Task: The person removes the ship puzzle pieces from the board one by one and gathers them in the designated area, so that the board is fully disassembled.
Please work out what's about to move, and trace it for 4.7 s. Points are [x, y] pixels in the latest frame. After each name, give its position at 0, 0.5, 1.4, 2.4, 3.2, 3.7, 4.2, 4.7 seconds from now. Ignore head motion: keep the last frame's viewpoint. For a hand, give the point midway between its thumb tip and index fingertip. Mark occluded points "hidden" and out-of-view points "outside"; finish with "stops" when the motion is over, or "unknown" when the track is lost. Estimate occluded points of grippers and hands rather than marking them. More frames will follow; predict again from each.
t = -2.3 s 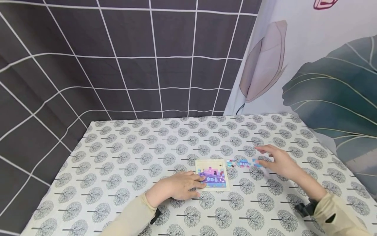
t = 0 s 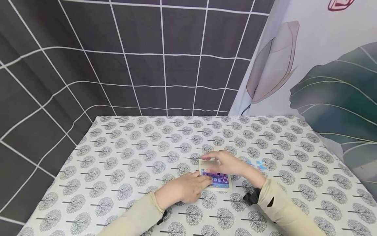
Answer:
purple and blue puzzle piece: [204, 172] [204, 172] [204, 172] [206, 174] [209, 171] [217, 168] [227, 171] [235, 174]
right hand: [207, 164] [206, 171] [207, 172] [207, 175] [212, 170] [221, 167] [230, 171] [239, 175]

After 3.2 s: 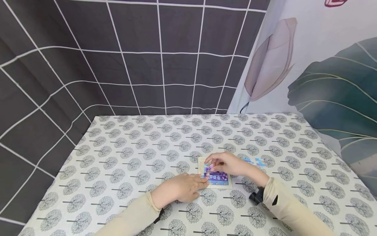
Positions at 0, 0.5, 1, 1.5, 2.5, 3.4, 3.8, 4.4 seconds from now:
purple and blue puzzle piece: [209, 168] [216, 166] [226, 169] [234, 172] [236, 174] stops
right hand: [211, 167] [220, 164] [229, 169] [238, 172] [239, 174] [239, 174] [239, 173] [243, 170]

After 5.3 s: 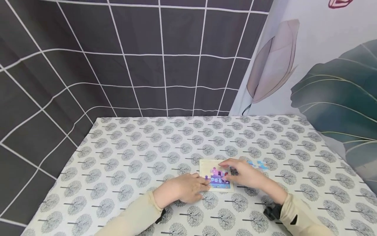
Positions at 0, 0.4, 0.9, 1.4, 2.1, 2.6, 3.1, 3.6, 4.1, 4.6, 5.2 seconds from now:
pink and purple puzzle piece: [216, 172] [215, 172] [216, 171] [215, 172] [216, 172] [216, 171] [216, 171] [217, 171] [221, 170] [228, 169] [237, 170]
right hand: [224, 172] [217, 174] [217, 174] [218, 175] [219, 174] [218, 174] [218, 175] [220, 174] [225, 171] [232, 171] [241, 172]

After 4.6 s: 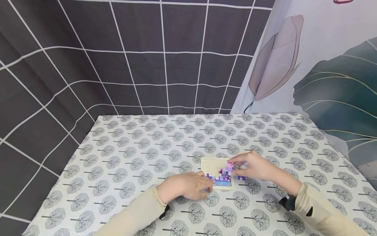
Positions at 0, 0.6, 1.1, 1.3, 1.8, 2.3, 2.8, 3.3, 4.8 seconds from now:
pink and purple puzzle piece: [230, 167] [239, 168] [245, 171] [248, 172] [253, 175] [255, 176] stops
right hand: [233, 169] [243, 170] [248, 173] [252, 175] [258, 178] [259, 178] [258, 178] [258, 179] [239, 169]

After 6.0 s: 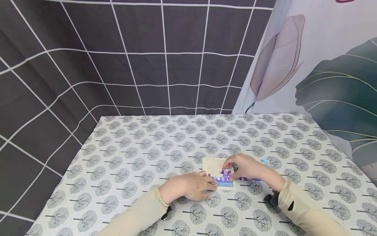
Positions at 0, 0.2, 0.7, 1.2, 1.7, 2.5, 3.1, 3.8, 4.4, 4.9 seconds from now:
puzzle piece with lifebuoy pattern: [227, 173] [226, 173] [226, 172] [227, 172] [227, 172] [232, 168] [244, 170] [258, 172] [266, 175] [270, 177]
right hand: [229, 176] [229, 176] [229, 176] [229, 175] [229, 174] [233, 170] [248, 172] [263, 174] [271, 179] [274, 181]

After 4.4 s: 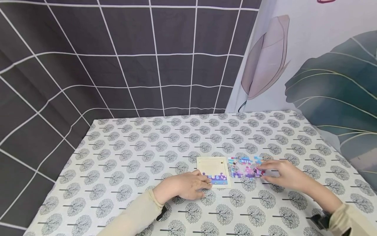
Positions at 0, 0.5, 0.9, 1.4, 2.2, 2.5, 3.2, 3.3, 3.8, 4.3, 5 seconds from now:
right hand: [264, 175] [266, 177] [266, 177] [266, 176] [266, 176] [266, 174] [254, 167] [252, 167] [235, 168] [221, 176] [207, 179]

